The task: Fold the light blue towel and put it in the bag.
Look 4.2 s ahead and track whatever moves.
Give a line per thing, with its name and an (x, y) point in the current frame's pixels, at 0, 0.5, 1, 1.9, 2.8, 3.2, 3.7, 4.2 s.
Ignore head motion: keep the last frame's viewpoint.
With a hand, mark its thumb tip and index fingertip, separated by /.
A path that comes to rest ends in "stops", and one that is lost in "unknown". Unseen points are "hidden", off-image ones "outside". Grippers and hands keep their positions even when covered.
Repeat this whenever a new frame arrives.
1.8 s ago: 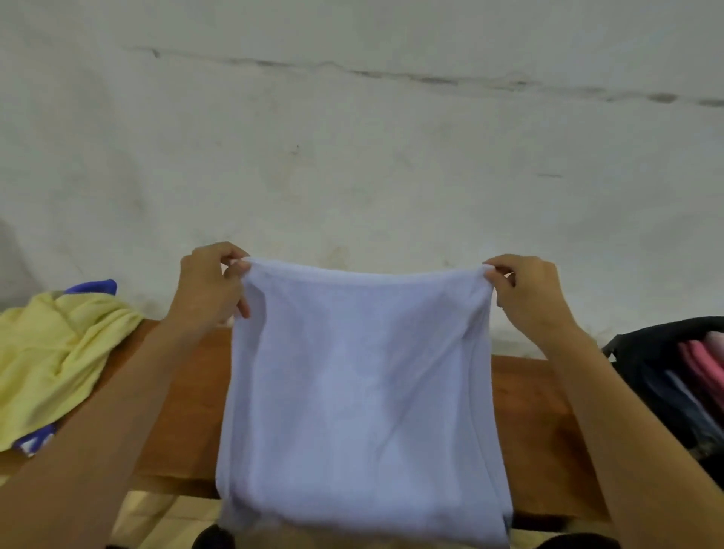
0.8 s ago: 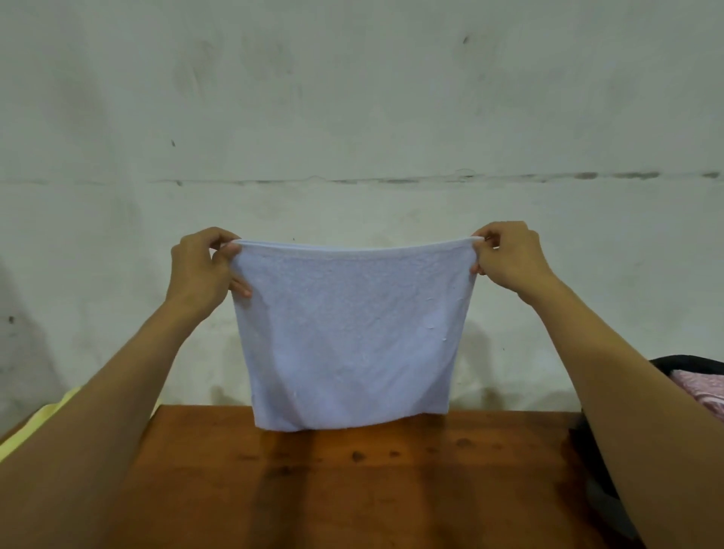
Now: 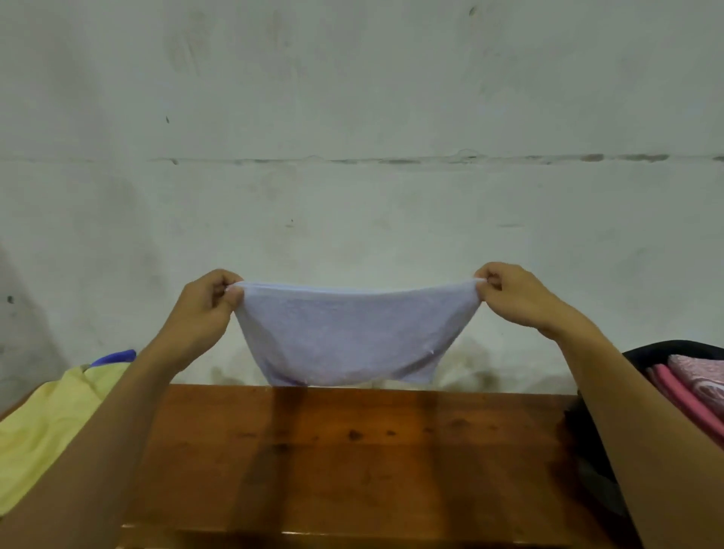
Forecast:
light blue towel: (356, 334) (362, 465) (363, 451) (362, 481) (363, 467) (362, 469) (360, 463) (365, 345)
left hand: (240, 287)/(246, 294) (251, 476)/(246, 491) (268, 420)/(275, 423) (266, 421)/(270, 424) (264, 409)/(267, 407) (268, 416)/(272, 408) (264, 412)/(269, 414) (246, 343)/(252, 336)
right hand: (480, 282)/(472, 288) (485, 488)/(484, 501) (462, 422)/(456, 429) (457, 423)/(458, 421) (451, 410)/(451, 413) (452, 416)/(453, 418) (458, 408)/(456, 411) (468, 333)/(465, 331)

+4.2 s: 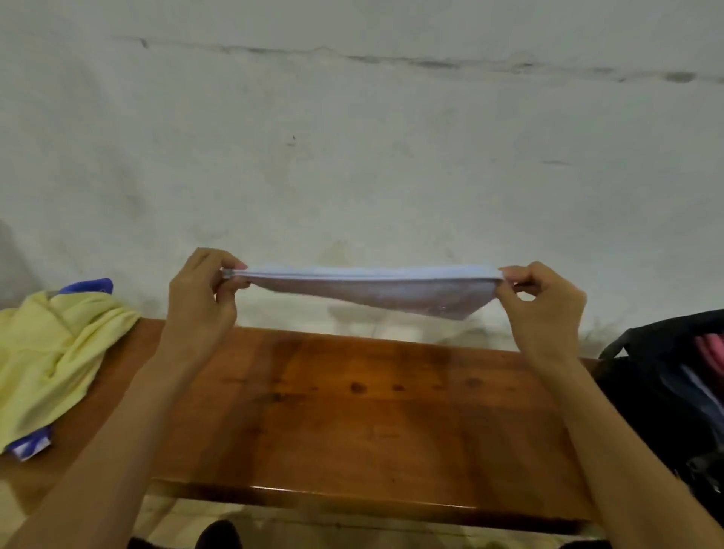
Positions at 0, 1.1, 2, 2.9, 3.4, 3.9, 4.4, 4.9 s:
light blue towel: (379, 289) (364, 378) (363, 387) (365, 383) (366, 384) (365, 390) (364, 400) (367, 401)
left hand: (234, 277)/(241, 269) (283, 424)/(282, 411) (307, 435)/(295, 423) (362, 434)/(365, 434) (368, 432)/(368, 436) (354, 448)/(344, 437) (361, 442)/(350, 443) (376, 381)/(366, 337)
right hand: (505, 283)/(503, 280) (462, 425)/(459, 422) (443, 444)/(455, 442) (386, 444)/(383, 440) (388, 439)/(388, 444) (445, 462)/(448, 454) (433, 443)/(453, 468) (377, 378)/(381, 348)

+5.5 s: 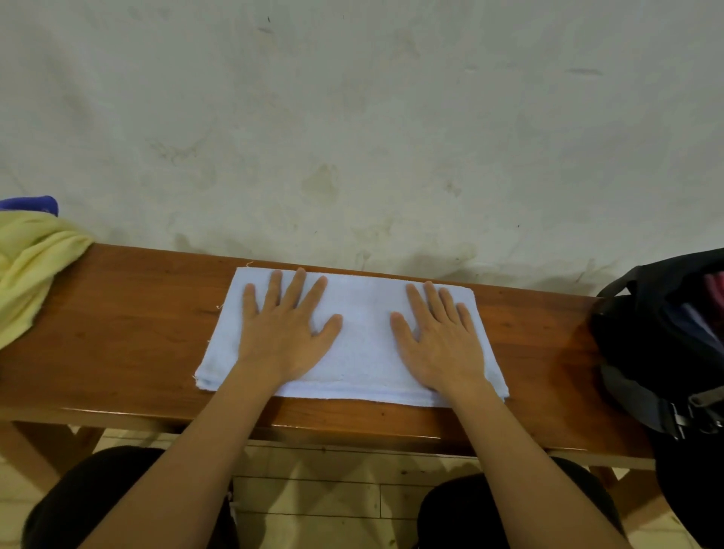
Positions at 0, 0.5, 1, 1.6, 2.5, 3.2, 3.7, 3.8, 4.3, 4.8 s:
light blue towel: (355, 336) (355, 336) (350, 337) (342, 336) (336, 342) (364, 344) (319, 340) (316, 339) (334, 340) (362, 388)
left hand: (338, 316)/(322, 272) (293, 304)/(274, 267) (274, 314)/(228, 276) (265, 313)/(223, 277) (312, 307)/(309, 258) (353, 308)/(358, 265) (378, 305)/(369, 272) (389, 310)/(374, 272) (394, 307)/(401, 273) (332, 326)/(301, 323)
right hand: (397, 316)/(414, 281) (429, 318)/(449, 286) (360, 320)/(371, 280) (355, 325)/(365, 285) (320, 329)/(335, 287) (377, 338)/(392, 293) (362, 321)/(364, 298) (397, 308)/(389, 302) (401, 305)/(395, 329) (396, 320)/(398, 325)

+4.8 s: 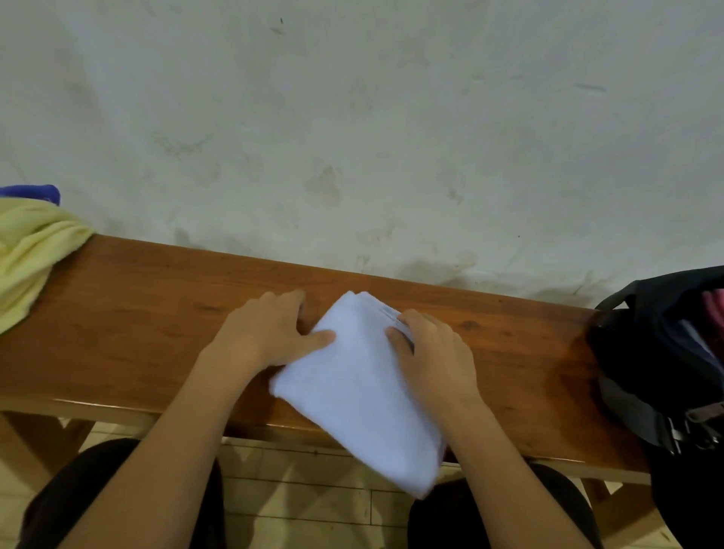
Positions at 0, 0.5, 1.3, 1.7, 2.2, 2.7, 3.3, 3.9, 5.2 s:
light blue towel: (360, 391) (365, 395) (387, 388) (382, 388) (383, 403) (383, 386) (385, 381) (383, 370) (404, 353)
left hand: (333, 327)/(301, 323) (351, 319)/(353, 311) (362, 296)/(360, 294) (351, 300)/(350, 302) (372, 315)/(368, 302) (364, 340)/(364, 322) (388, 349)/(367, 302) (349, 315)/(341, 300) (393, 418)/(390, 334)
right hand: (396, 323)/(398, 329) (407, 343)/(421, 346) (444, 326)/(445, 335) (440, 325)/(448, 337) (393, 342)/(377, 319) (402, 338)/(407, 326) (392, 330)/(416, 297) (412, 330)/(431, 298) (419, 316)/(437, 291)

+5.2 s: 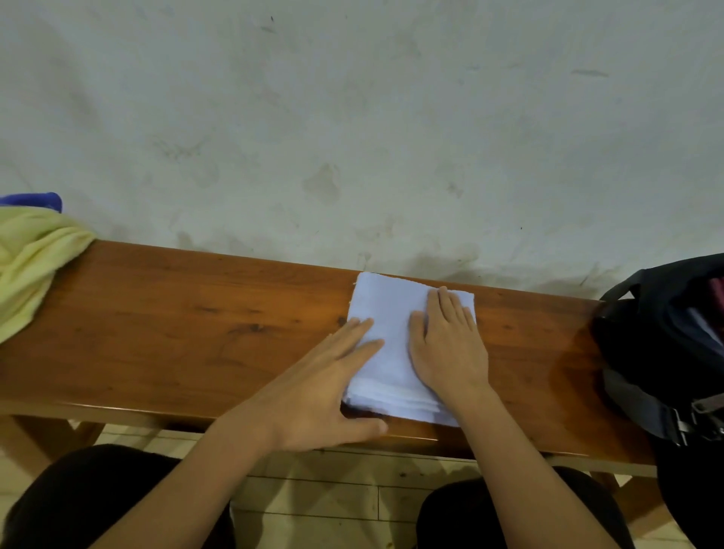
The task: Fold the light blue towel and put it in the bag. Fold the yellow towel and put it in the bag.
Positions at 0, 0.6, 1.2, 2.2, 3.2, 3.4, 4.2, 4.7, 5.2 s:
light blue towel: (402, 349) (402, 349) (407, 353) (658, 315) outside outside outside hidden hidden
yellow towel: (29, 255) (29, 255) (29, 255) (29, 255) (29, 255) (29, 255) (29, 255) (29, 255) outside
left hand: (391, 414)/(387, 330) (358, 431)/(373, 369) (372, 355)/(365, 311) (575, 293)/(586, 233) outside outside (621, 201)/(631, 238) (177, 230)/(191, 255) outside
right hand: (418, 312)/(436, 286) (416, 313)/(435, 285) (442, 328)/(473, 313) (645, 281)/(648, 232) outside outside (637, 184)/(604, 232) (177, 230)/(189, 271) (47, 273)/(68, 274)

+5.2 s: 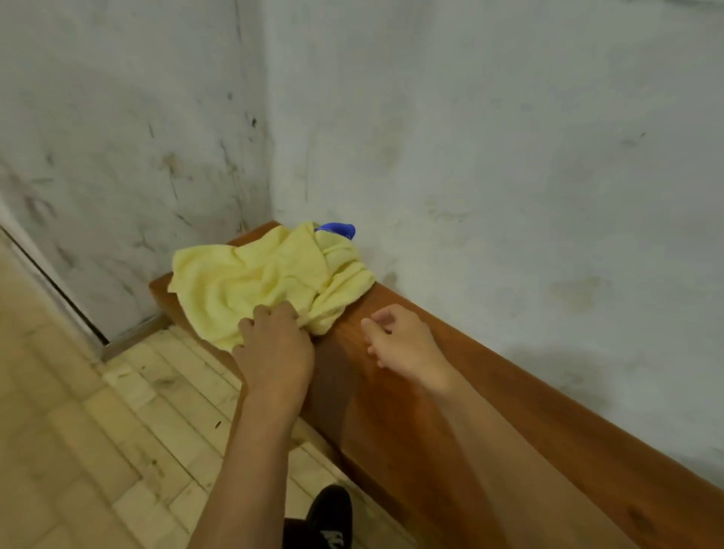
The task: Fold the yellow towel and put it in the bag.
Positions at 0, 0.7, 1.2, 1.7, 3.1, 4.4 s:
yellow towel: (271, 281) (279, 277) (295, 262) (353, 292) (438, 321) (503, 412)
dark blue towel: (337, 231) (337, 231) (337, 231) (337, 231) (365, 379) (266, 307)
left hand: (295, 323)/(289, 311) (332, 346)/(328, 290) (332, 291)/(347, 272) (357, 302)/(356, 261) (368, 344)/(360, 283) (374, 329)/(358, 308)
right hand: (362, 315)/(367, 317) (354, 287)/(349, 287) (349, 327)/(352, 311) (365, 319)/(362, 306) (434, 320)/(428, 308) (491, 440)/(492, 384)

